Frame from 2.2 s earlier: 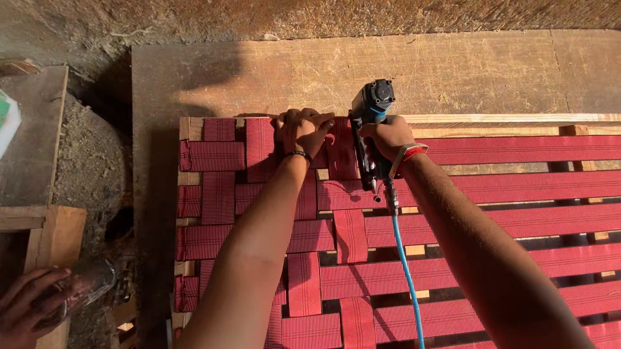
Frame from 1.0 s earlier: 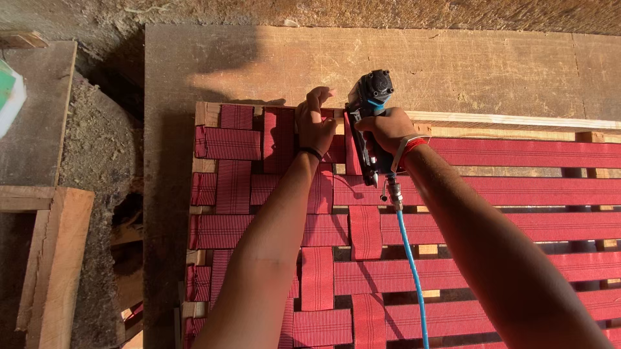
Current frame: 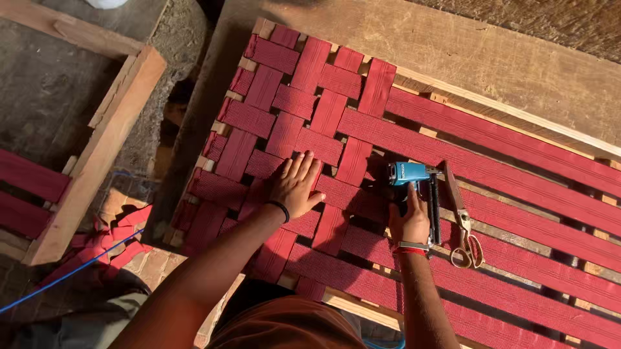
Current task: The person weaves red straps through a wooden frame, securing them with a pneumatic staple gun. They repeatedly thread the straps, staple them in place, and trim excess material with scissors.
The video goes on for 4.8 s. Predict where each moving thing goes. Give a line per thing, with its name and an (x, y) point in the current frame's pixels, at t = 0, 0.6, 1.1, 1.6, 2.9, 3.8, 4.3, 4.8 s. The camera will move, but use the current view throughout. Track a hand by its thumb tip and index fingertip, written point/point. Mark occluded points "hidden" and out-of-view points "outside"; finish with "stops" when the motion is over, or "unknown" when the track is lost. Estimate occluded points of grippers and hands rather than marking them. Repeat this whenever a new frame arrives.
blue pneumatic staple gun: (412, 189) (453, 175) stops
red webbing strap: (299, 194) (278, 235) (267, 236) (276, 252) (286, 263) (286, 263) (286, 260) (283, 264)
left hand: (324, 194)/(318, 159) (283, 249)/(286, 217) (282, 267)/(276, 226) (285, 261)/(276, 264) (298, 270)/(306, 266) (290, 285)/(284, 300) (276, 278)/(284, 259) (290, 243)/(299, 236)
right hand: (392, 205)/(413, 185) (287, 251)/(289, 246) (284, 236)/(289, 236) (293, 259)/(293, 259) (270, 308)/(269, 307) (320, 249)/(310, 251) (296, 252)/(289, 269) (290, 274)/(280, 290)

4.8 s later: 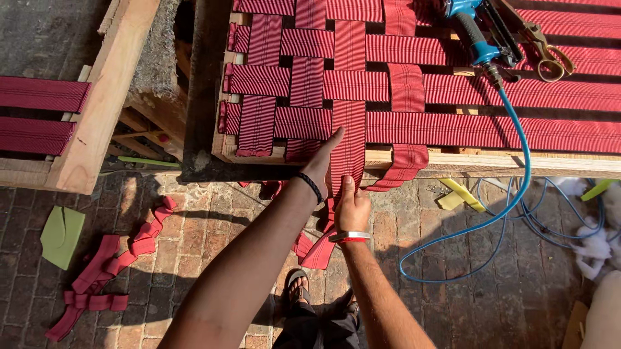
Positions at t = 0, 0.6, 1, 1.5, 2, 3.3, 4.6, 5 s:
blue pneumatic staple gun: (475, 31) (475, 31) (475, 31) (451, 32) (399, 189) (469, 126) (515, 101) (515, 101)
red webbing strap: (348, 131) (349, 123) (345, 108) (342, 106) (352, 110) (349, 107) (357, 114) (357, 114)
red webbing strap: (406, 88) (406, 88) (406, 88) (406, 88) (406, 88) (406, 88) (382, 161) (379, 159)
left hand: (343, 131)/(344, 146) (362, 160)/(356, 181) (354, 158)/(343, 178) (352, 160)/(346, 175) (370, 163)/(365, 181) (374, 154)/(362, 179) (391, 157)/(380, 162) (394, 162)/(396, 174)
right hand: (350, 174)/(344, 202) (341, 175)/(337, 178) (450, 73)/(465, 51) (442, 58)/(472, 27) (381, 197)/(389, 206) (451, 151)/(467, 131) (372, 224)/(365, 241) (364, 242)/(358, 254)

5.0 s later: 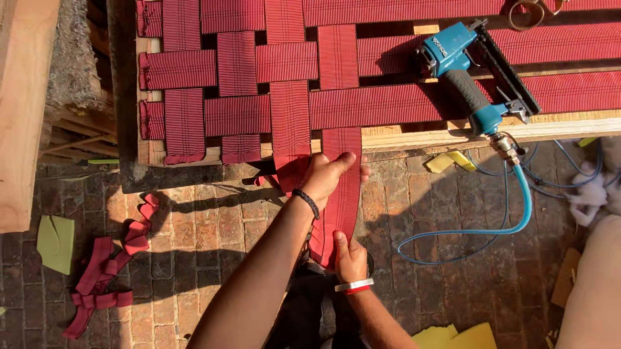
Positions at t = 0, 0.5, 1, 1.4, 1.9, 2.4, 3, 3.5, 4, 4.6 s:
blue pneumatic staple gun: (471, 80) (471, 80) (471, 80) (471, 80) (471, 80) (471, 80) (480, 66) (420, 174) (399, 184) (357, 180)
red webbing strap: (342, 145) (334, 134) (343, 125) (345, 131) (350, 144) (351, 130) (348, 134) (355, 138) (359, 142) (356, 67)
left hand: (355, 151)/(360, 162) (342, 152)/(341, 158) (356, 166)/(350, 165) (312, 127)/(321, 137) (324, 107)/(343, 122) (363, 144)/(353, 158) (362, 148)/(358, 166) (367, 155)/(365, 169) (370, 158)/(366, 175) (370, 163)/(363, 172)
right hand: (338, 231)/(335, 242) (354, 120)/(353, 138) (337, 125)/(355, 154) (339, 129)/(351, 159) (356, 200)/(354, 227) (343, 166)/(343, 182) (437, 105)/(469, 72) (410, 181)/(419, 182) (393, 190)/(394, 189) (361, 186)/(372, 197)

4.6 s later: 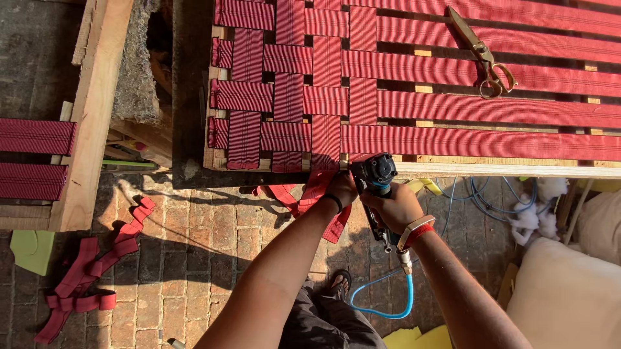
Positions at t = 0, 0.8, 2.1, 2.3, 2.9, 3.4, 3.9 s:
blue pneumatic staple gun: (378, 192) (489, 120) (475, 110) stops
large brass-handled scissors: (482, 53) (482, 53) (398, 157) (392, 160) (383, 159) (367, 163) (384, 164)
red webbing strap: (326, 141) (326, 141) (326, 141) (326, 141) (326, 141) (326, 141) (309, 129)
red webbing strap: (362, 107) (334, 165) (325, 155) (325, 154) (323, 152) (326, 150) (345, 89)
left hand: (365, 180)/(357, 186) (339, 174)/(328, 190) (322, 171)/(318, 188) (322, 170)/(321, 184) (323, 168)/(322, 182) (322, 172)/(309, 174) (308, 168)/(302, 173)
right hand: (364, 197)/(372, 206) (461, 151)/(454, 127) (400, 171)/(408, 172) (389, 176)/(398, 172) (383, 173)/(394, 167) (376, 178)/(392, 172) (388, 179)/(398, 179)

